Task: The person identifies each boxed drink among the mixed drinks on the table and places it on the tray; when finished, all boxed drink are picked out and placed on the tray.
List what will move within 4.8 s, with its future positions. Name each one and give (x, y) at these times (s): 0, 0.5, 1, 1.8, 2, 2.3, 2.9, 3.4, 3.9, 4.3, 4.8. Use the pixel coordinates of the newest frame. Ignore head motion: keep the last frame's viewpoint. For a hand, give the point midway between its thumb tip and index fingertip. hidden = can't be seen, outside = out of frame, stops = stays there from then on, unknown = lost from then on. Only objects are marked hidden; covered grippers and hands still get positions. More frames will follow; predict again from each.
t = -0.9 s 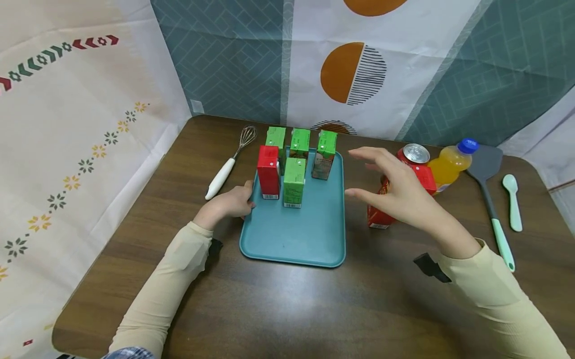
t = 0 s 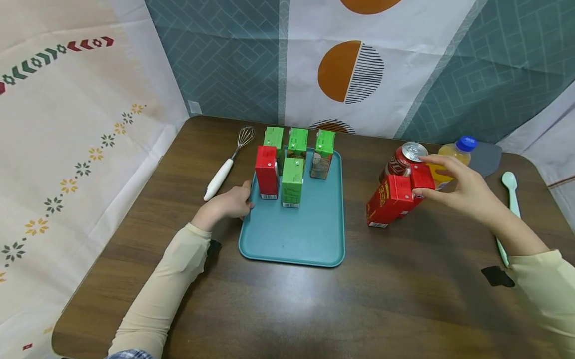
red drink carton: (420, 182) (421, 184) (422, 193) (453, 179) (465, 174) (409, 163) (335, 178) (321, 184) (323, 181) stops
right hand: (417, 177) (415, 181) (425, 189) unknown

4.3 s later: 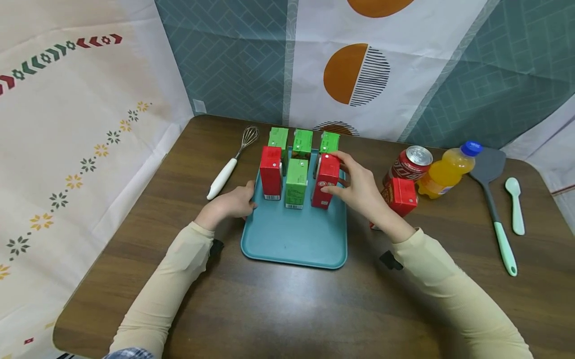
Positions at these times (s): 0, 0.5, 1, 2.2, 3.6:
right hand: (325, 170) (331, 177) (373, 183) (392, 202) unknown

